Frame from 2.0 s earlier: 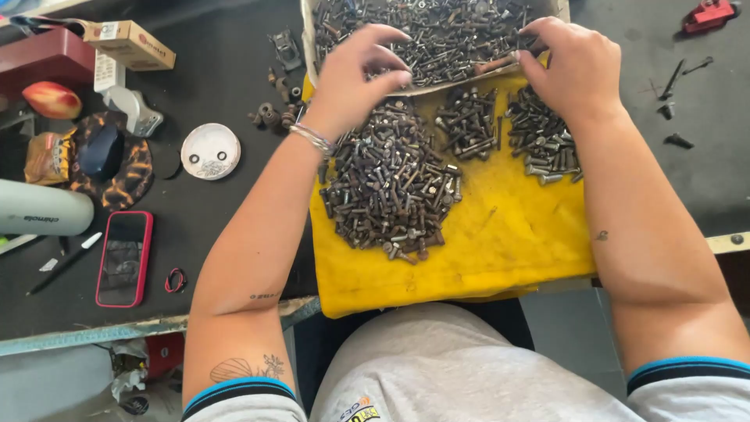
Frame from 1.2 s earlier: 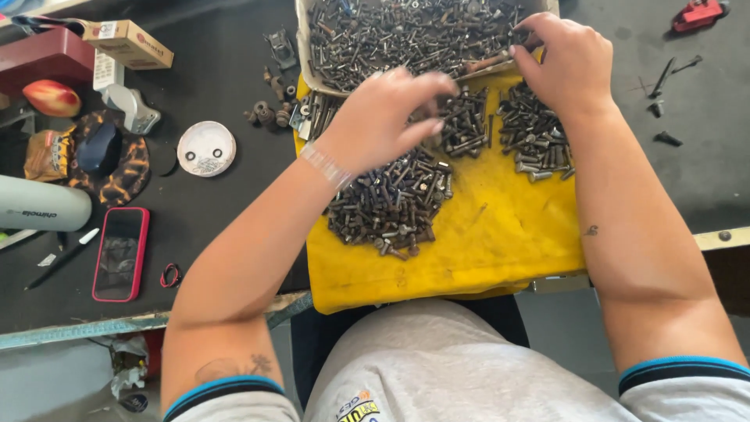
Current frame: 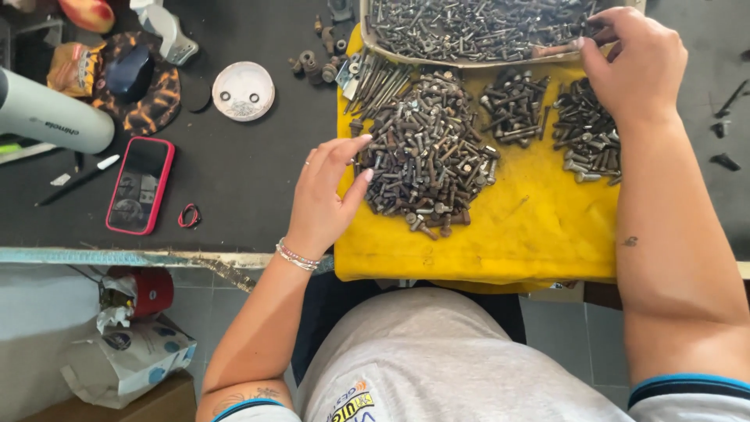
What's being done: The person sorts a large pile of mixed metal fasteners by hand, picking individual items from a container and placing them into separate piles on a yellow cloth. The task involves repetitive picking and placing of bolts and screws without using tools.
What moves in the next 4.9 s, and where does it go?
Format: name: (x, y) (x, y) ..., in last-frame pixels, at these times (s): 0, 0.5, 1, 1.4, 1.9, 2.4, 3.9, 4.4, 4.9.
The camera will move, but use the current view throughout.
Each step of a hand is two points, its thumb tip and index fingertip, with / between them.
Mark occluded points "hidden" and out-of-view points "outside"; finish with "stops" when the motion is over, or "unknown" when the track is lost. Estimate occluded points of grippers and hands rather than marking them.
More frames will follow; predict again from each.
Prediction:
thin dark screw: (588, 30) (599, 25) (614, 22) (630, 12) (623, 23) outside hidden hidden (452, 128)
left hand: (366, 171)/(368, 139) (412, 82)/(418, 49) (386, 54)/(390, 43) (382, 50)/(386, 47) (381, 51)/(386, 47) (381, 49)/(386, 45) (379, 46)/(380, 48) (378, 43)/(379, 49) (386, 51)/(386, 40)
right hand: (584, 38)/(595, 22) (595, 33)/(605, 16) (606, 29)/(613, 15) (633, 16)/(629, 13) (616, 22)/(624, 25) outside unknown

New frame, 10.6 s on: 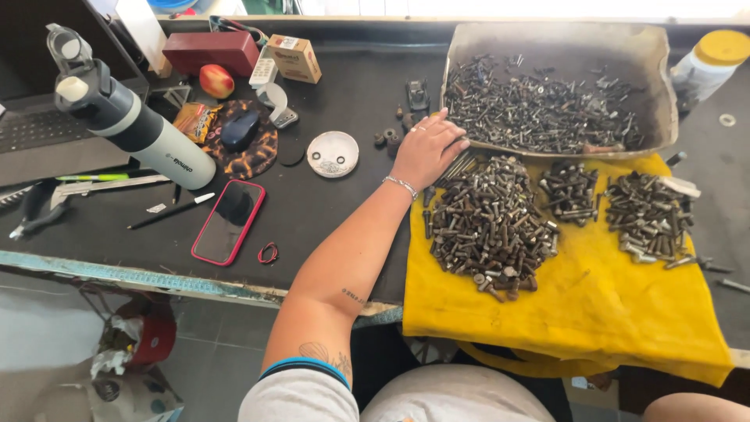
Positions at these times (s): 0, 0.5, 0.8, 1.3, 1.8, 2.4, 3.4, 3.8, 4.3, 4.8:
thin dark screw: hidden hidden (655, 176) (632, 165) (590, 167) (585, 174) (578, 176) (579, 174) hidden hidden

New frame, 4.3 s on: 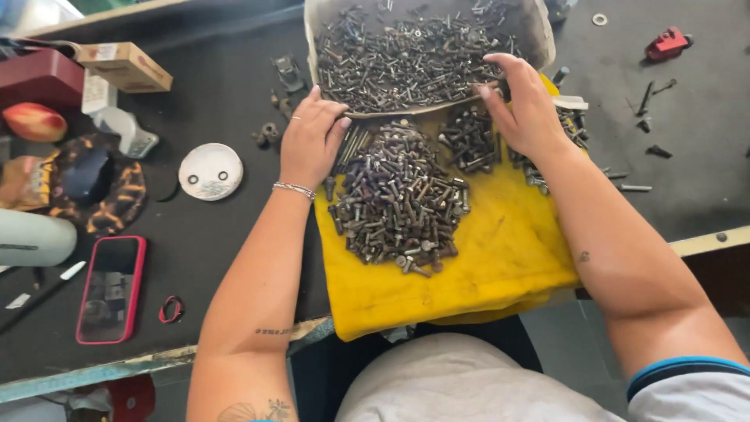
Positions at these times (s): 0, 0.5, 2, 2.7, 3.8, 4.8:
thin dark screw: hidden hidden (506, 74) (505, 69) (556, 52) (555, 51)
right hand: (485, 87)/(488, 59) (519, 66)/(520, 38) (505, 78)/(504, 74) (514, 70)/(502, 67) (550, 51)/(544, 35) (551, 55)/(546, 44)

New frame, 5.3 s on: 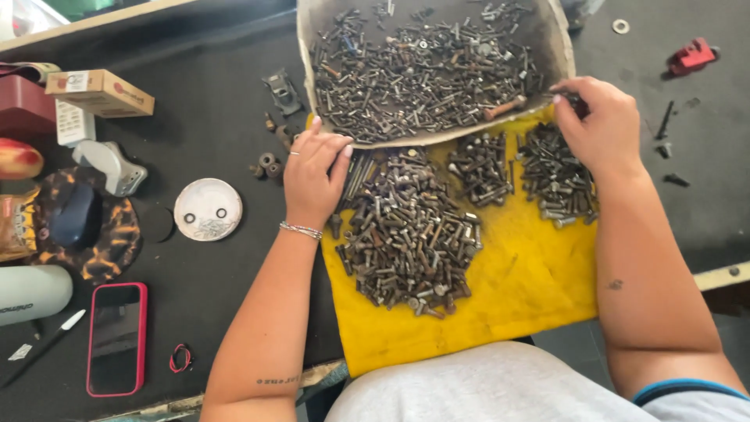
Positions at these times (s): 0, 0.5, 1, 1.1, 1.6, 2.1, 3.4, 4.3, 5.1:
thin dark screw: (561, 94) (557, 97) (523, 120) (520, 124) stops
left hand: (347, 147)/(351, 141) (346, 149)/(351, 140) (351, 155)/(353, 142) (356, 152)/(354, 140) (378, 96)/(371, 83) (379, 83)/(371, 80) (375, 83)/(377, 82) (370, 91)/(368, 87) (347, 121)/(355, 122)
right hand: (560, 97)/(557, 89) (559, 101)/(555, 92) (528, 122)/(520, 116) (523, 128)/(517, 122) (519, 128)/(516, 125) (520, 130)/(514, 124) stops

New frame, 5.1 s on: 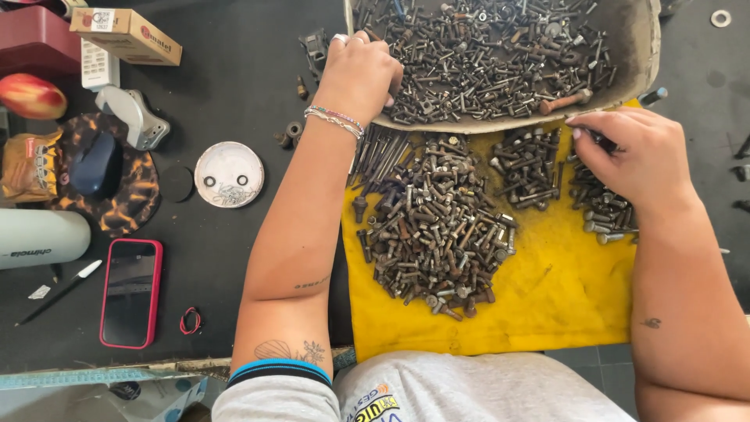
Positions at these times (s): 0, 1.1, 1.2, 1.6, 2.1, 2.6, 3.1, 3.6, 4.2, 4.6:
thin dark screw: (577, 127) (576, 127) (576, 128) (552, 135) hidden hidden hidden hidden hidden hidden
small steel bolt: (393, 91) (426, 93) (429, 94) (493, 123) (539, 162) (625, 154) (627, 163) (626, 157) (585, 145) (585, 143)
left hand: (382, 95)/(391, 97) (419, 90)/(423, 91) (422, 91)/(425, 93) (488, 124)/(491, 122) (543, 155)/(549, 155) (463, 75)/(469, 68) (428, 71)/(433, 63) (434, 78)/(434, 75) (450, 98)/(454, 93) (458, 106)/(461, 102)
right hand: (583, 129)/(574, 124) (582, 128)/(574, 123) (582, 129)/(574, 124) (563, 141)/(548, 130) (527, 168)/(523, 158) (629, 157)/(644, 152) (634, 168)/(650, 163) (629, 162)/(649, 163) (591, 150)/(602, 143) (591, 148)/(600, 143)

